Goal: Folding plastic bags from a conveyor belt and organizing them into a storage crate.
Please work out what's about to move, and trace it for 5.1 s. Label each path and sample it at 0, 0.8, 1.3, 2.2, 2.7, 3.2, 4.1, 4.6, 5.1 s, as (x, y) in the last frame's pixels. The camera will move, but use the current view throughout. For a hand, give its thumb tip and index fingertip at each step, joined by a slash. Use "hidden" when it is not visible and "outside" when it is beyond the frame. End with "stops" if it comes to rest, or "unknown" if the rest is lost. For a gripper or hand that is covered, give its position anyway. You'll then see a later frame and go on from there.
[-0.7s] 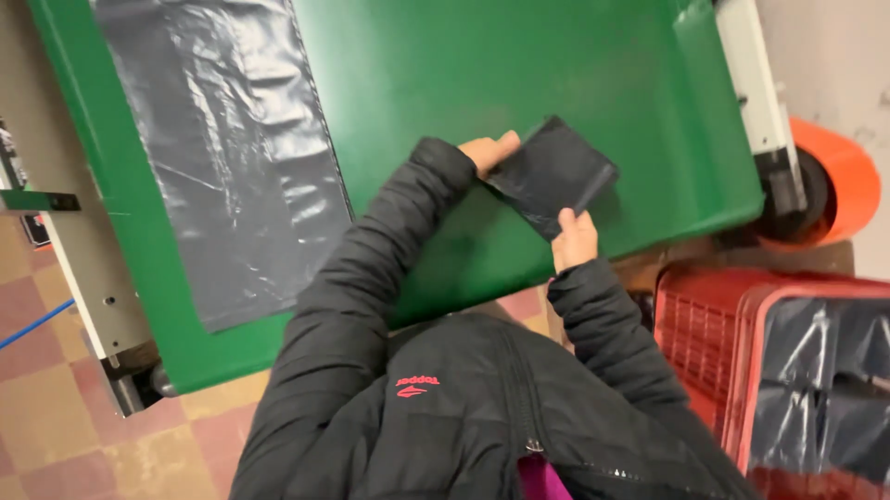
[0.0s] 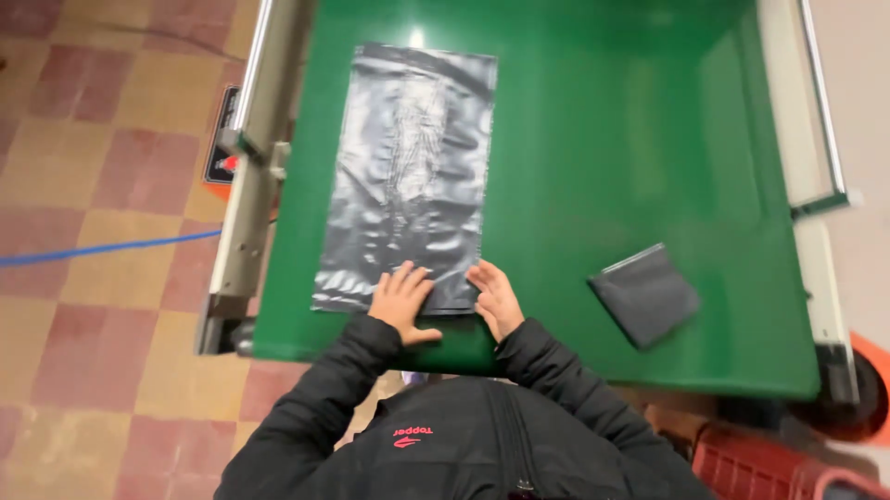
folded black plastic bag: (644, 296) (644, 296) (644, 296) (644, 296) (644, 296) (644, 296) (644, 296) (570, 304) (564, 233)
black plastic bag: (409, 181) (436, 196) (462, 184) (438, 204) (474, 230) (502, 234) (671, 282) (582, 277) (572, 217)
left hand: (437, 328)/(426, 277) (367, 285)/(371, 275) (416, 108)/(407, 101) (376, 196)/(364, 167) (448, 240)/(444, 256) (483, 208)/(474, 194) (657, 281)/(652, 264) (333, 182)/(304, 174) (304, 162)/(274, 147)
right hand: (478, 296)/(479, 265) (509, 301)/(504, 293) (516, 127)/(523, 117) (481, 233)/(474, 223) (448, 281)/(443, 257) (501, 254)/(512, 247) (678, 297)/(739, 260) (592, 285)/(594, 270) (575, 228)/(577, 221)

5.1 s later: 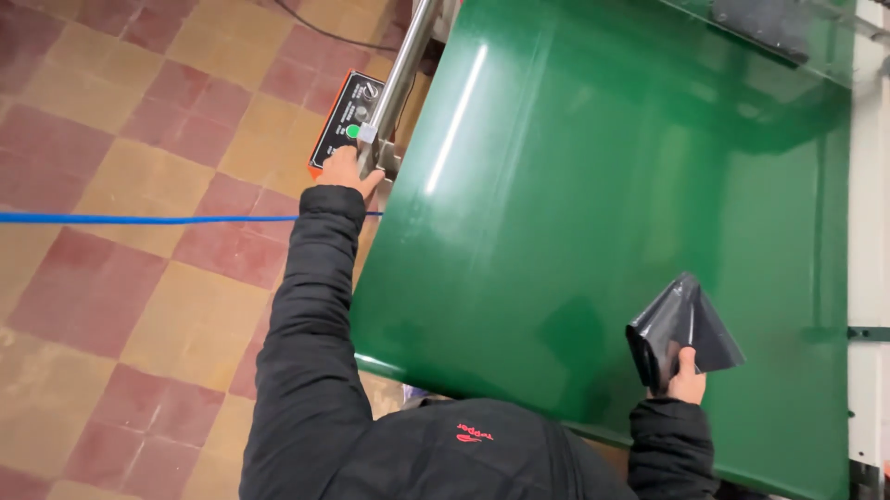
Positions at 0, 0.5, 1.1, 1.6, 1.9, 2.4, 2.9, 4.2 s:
folded black plastic bag: (665, 340) (652, 285) (731, 340) outside outside outside hidden hidden
black plastic bag: (686, 326) (680, 282) (764, 345) outside outside outside hidden hidden
left hand: (383, 173)/(354, 147) (452, 159)/(420, 131) (420, 239)/(374, 231) (602, 399)/(584, 391) (619, 491)/(596, 483) outside outside/(599, 499) (458, 442)/(523, 391)
right hand: (690, 346)/(692, 334) (682, 300)/(681, 286) (774, 370)/(758, 359) unknown

